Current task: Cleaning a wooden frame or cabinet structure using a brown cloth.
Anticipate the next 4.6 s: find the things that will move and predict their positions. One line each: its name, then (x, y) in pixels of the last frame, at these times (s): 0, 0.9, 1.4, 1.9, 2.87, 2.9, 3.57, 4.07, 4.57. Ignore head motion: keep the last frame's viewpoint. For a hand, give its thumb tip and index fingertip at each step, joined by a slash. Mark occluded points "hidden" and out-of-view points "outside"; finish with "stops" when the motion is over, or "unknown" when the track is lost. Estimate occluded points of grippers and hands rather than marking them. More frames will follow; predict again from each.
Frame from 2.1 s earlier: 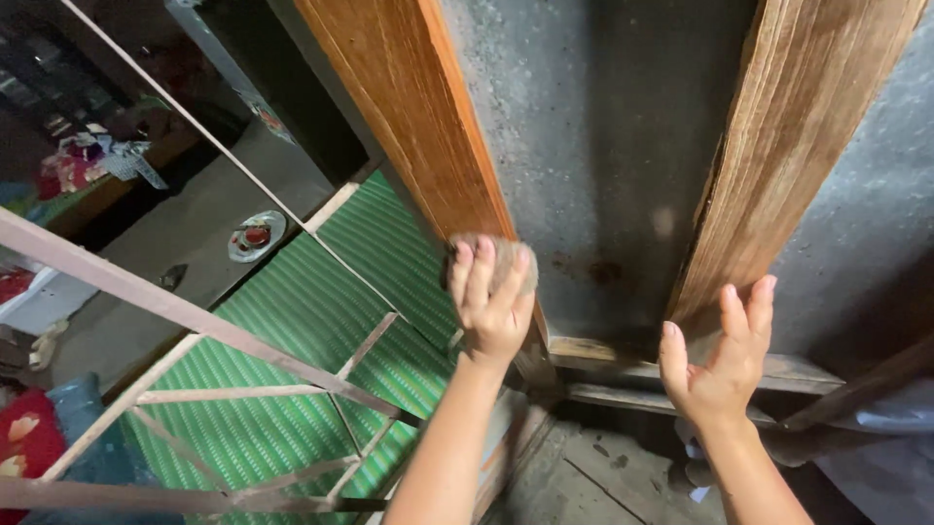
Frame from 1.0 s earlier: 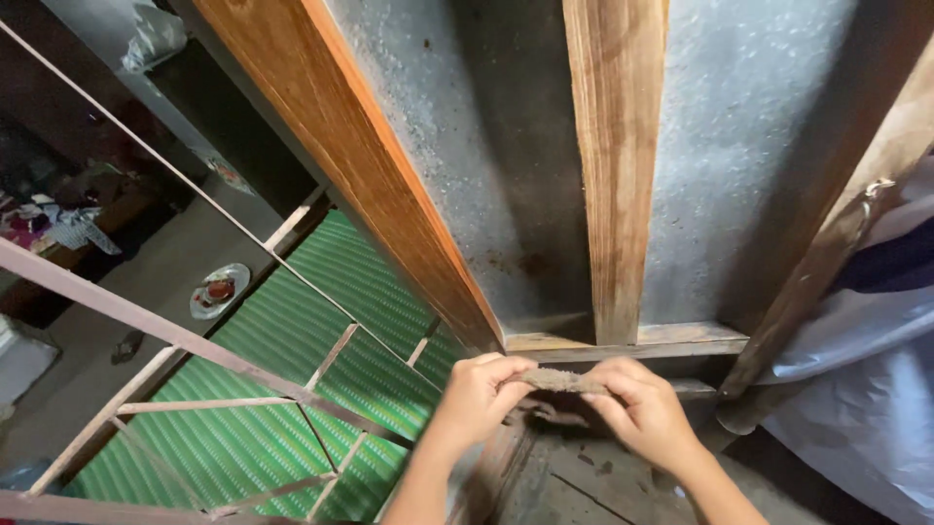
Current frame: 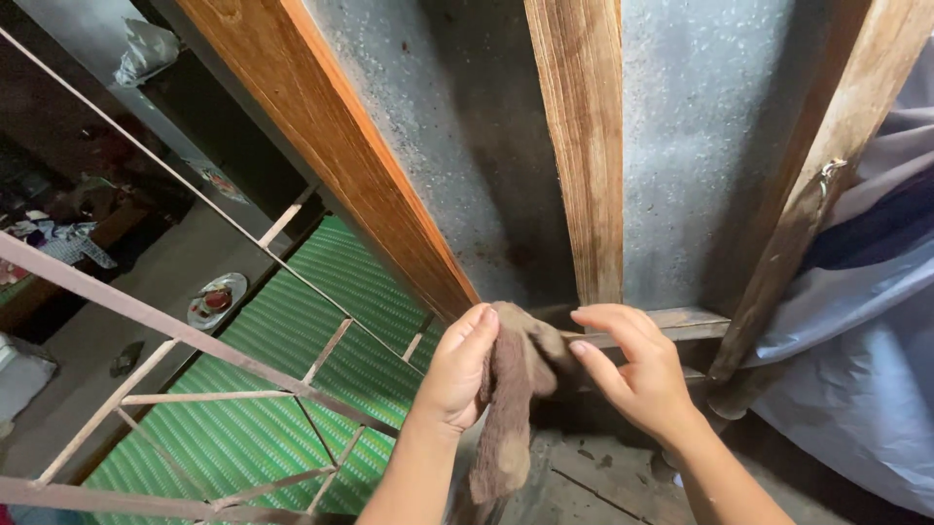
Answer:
brown cloth: (509, 391) (510, 347) (569, 367) (570, 360) (512, 370) (513, 371) outside outside (551, 230)
left hand: (494, 312)/(518, 322) (495, 309)/(492, 294) (566, 385)/(527, 374) (560, 381)/(554, 371) (481, 307)/(482, 308) (476, 303)/(476, 304) outside outside (592, 236)/(597, 195)
right hand: (578, 346)/(580, 324) (569, 382)/(558, 364) (597, 350)/(589, 359) (599, 356)/(567, 344) (566, 376)/(557, 366) (574, 361)/(564, 355) (582, 255)/(655, 209) (577, 276)/(623, 240) (587, 288)/(620, 241)

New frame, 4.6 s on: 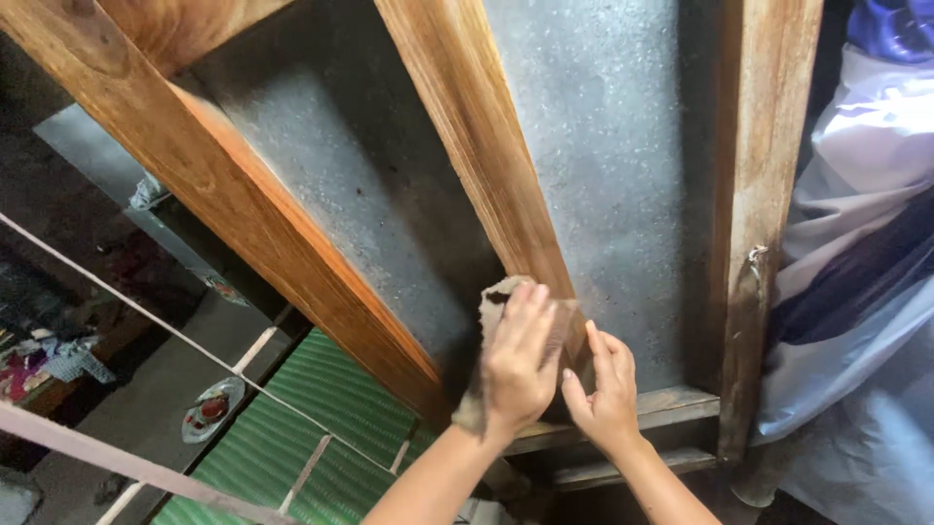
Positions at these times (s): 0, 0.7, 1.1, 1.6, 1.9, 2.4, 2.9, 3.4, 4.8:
brown cloth: (508, 328) (550, 160) (568, 297) (569, 79) (543, 23) (603, 255) (662, 301) (633, 299) hidden
left hand: (551, 330)/(547, 292) (567, 147)/(548, 115) (614, 324)/(590, 297) (508, 166)/(498, 143) (494, 165)/(492, 156) (497, 167)/(497, 152) (499, 170)/(496, 157) (629, 366)/(586, 317) (530, 251)/(530, 243)
right hand: (568, 372)/(593, 323) (581, 377)/(592, 333) (583, 366)/(616, 304) (591, 137)/(592, 76) (528, 61)/(491, 22) (624, 272)/(609, 248) (694, 275)/(665, 257) (649, 298)/(651, 270) (650, 34)/(644, 26)

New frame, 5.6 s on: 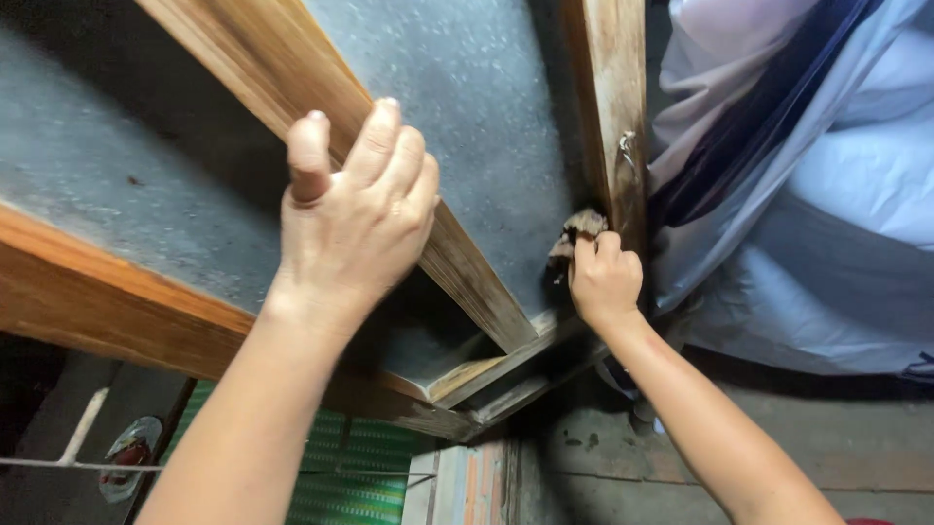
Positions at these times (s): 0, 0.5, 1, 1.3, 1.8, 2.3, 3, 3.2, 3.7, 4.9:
brown cloth: (578, 241) (581, 282) (560, 197) (530, 234) (489, 236) (476, 205) (455, 155) outside outside (413, 99)
left hand: (414, 163)/(402, 176) (514, 279)/(510, 274) (510, 307)/(509, 293) (510, 310)/(506, 296) (508, 315)/(507, 302) (505, 317)/(505, 300) (510, 313)/(506, 306) (509, 314)/(505, 297) (503, 318)/(501, 297) (255, 203)/(233, 172)
right hand: (579, 249)/(581, 238) (578, 299)/(581, 285) (579, 226)/(569, 195) (534, 257)/(525, 247) (504, 253)/(489, 245) outside (475, 172)/(456, 157) outside outside (432, 117)/(420, 83)

